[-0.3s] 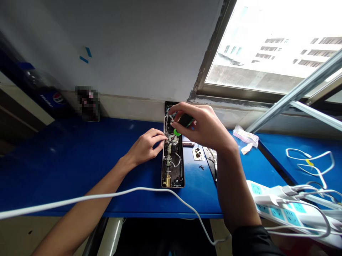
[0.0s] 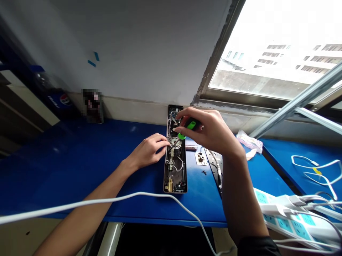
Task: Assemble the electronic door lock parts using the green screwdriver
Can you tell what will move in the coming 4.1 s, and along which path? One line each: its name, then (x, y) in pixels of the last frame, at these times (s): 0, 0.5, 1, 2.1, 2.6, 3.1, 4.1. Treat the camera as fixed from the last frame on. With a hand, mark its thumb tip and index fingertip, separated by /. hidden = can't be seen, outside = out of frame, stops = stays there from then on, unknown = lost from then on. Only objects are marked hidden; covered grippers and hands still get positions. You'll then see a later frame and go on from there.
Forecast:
green and black screwdriver: (183, 134) (183, 133) (184, 133) (206, 133) (234, 149) (234, 144) (173, 136)
left hand: (166, 147)/(171, 147) (165, 147)/(170, 147) (165, 147)/(170, 146) (177, 150)/(178, 152) (199, 165)/(195, 167) (198, 160)/(198, 160) (165, 151)/(172, 150)
right hand: (180, 129)/(177, 122) (184, 134)/(176, 119) (180, 131)/(179, 124) (209, 132)/(201, 122) (231, 144)/(225, 136) (231, 141)/(227, 131) (173, 136)/(168, 127)

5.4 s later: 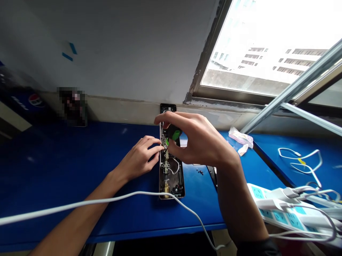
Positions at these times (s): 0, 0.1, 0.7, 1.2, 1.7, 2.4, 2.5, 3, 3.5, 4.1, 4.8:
green and black screwdriver: (170, 139) (172, 140) (171, 139) (172, 140) (171, 141) (171, 140) (173, 138) (170, 141) (171, 136) (202, 133) (224, 140)
left hand: (158, 153)/(164, 151) (158, 153)/(163, 150) (159, 153)/(164, 152) (159, 153)/(165, 151) (159, 154)/(165, 151) (159, 154)/(165, 151) (159, 154)/(165, 152) (159, 154)/(165, 151) (163, 155)/(167, 150) (168, 158)/(171, 157) (189, 158)/(187, 164)
right hand: (169, 139)/(155, 125) (166, 138)/(160, 129) (171, 138)/(160, 129) (169, 136)/(164, 131) (172, 138)/(159, 127) (170, 137)/(158, 128) (167, 138)/(159, 126) (168, 137)/(158, 128) (175, 128)/(162, 119) (201, 127)/(195, 116) (221, 134)/(213, 123)

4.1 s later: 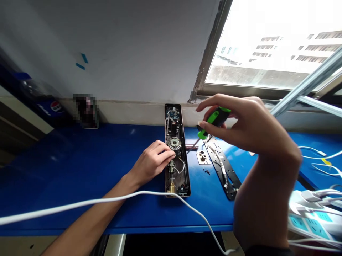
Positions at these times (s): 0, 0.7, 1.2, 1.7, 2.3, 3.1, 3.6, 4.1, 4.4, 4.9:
green and black screwdriver: (205, 131) (228, 137) (241, 143) (233, 141) (216, 138) (210, 139) (204, 135) (199, 135) (195, 137) (190, 135)
left hand: (173, 156)/(175, 155) (194, 156)/(193, 163) (200, 165)/(200, 170) (195, 156)/(199, 157) (169, 147)/(175, 143) (172, 150)/(177, 148) (171, 151)/(176, 148) (172, 152)/(177, 150) (173, 154)/(179, 150) (174, 156)/(181, 149)
right hand: (203, 125)/(197, 114) (224, 132)/(217, 121) (238, 135)/(232, 129) (230, 134)/(226, 127) (212, 134)/(208, 128) (208, 137)/(194, 123) (205, 136)/(191, 119) (200, 132)/(191, 125) (195, 133)/(190, 128) (191, 132)/(189, 132)

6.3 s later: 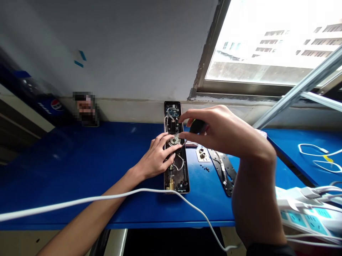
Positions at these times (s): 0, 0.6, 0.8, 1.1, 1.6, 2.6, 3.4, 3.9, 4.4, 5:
green and black screwdriver: (191, 132) (191, 133) (191, 131) (189, 133) (191, 132) (189, 131) (195, 125) (198, 120) (201, 117) (215, 116)
left hand: (173, 155)/(180, 146) (172, 154)/(180, 146) (172, 154)/(180, 146) (173, 154)/(181, 146) (173, 154)/(181, 146) (172, 154)/(180, 146) (174, 152)/(179, 143) (175, 149)/(175, 149) (174, 149)/(177, 149) (175, 154)/(179, 154)
right hand: (183, 134)/(181, 128) (187, 127)/(179, 124) (182, 130)/(181, 122) (187, 130)/(177, 117) (188, 128)/(179, 121) (185, 126)/(181, 125) (199, 123)/(188, 112) (205, 116)/(195, 104) (207, 116)/(198, 104) (220, 112)/(213, 102)

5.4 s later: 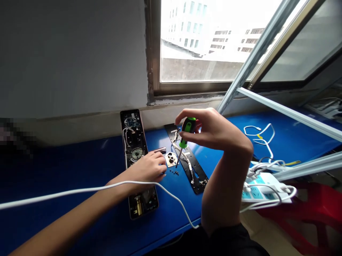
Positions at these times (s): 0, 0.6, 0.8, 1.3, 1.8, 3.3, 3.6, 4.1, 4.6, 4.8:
green and black screwdriver: (184, 141) (198, 150) (197, 153) (193, 157) (195, 158) (154, 164) (153, 165) (148, 178) stops
long black door lock housing: (137, 160) (137, 160) (137, 160) (137, 160) (137, 160) (137, 160) (140, 161) (137, 164) (136, 175) (135, 174)
left hand: (165, 172)/(163, 176) (165, 173)/(167, 171) (164, 172)/(165, 173) (169, 171)/(168, 175) (169, 173)/(172, 175) (132, 163)/(139, 157) (128, 158)/(134, 151) (127, 157)/(126, 137) (123, 169)/(119, 147) (122, 170)/(118, 147)
right hand: (185, 135)/(178, 130) (190, 140)/(185, 133) (190, 141)/(184, 133) (187, 142)/(181, 134) (190, 142)/(183, 133) (157, 165)/(154, 157) (155, 170)/(152, 157) (153, 165)/(151, 163) (149, 166)/(151, 166) (162, 160)/(164, 155)

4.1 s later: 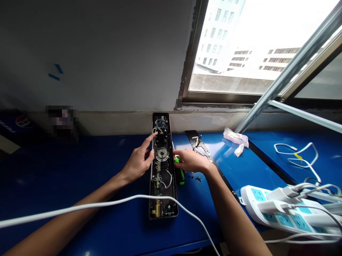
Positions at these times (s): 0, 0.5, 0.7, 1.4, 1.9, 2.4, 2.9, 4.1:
green and black screwdriver: (177, 164) (177, 164) (177, 164) (177, 164) (177, 164) (177, 164) hidden (178, 175)
long black door lock housing: (162, 161) (160, 171) (160, 170) (160, 169) (160, 171) (158, 174) (158, 176) (159, 178)
left hand: (155, 151)/(157, 133) (151, 162)/(150, 141) (151, 162)/(150, 141) (152, 158)/(154, 138) (156, 148)/(153, 131) (147, 147)/(151, 131) (145, 149)/(149, 131) (148, 149)/(152, 137)
right hand: (176, 165)/(174, 163) (174, 164)/(175, 165) (185, 161)/(188, 157) (188, 161)/(190, 156) (188, 157)/(188, 156) (179, 148)/(179, 147) (174, 144)/(175, 146) (169, 158)/(172, 158)

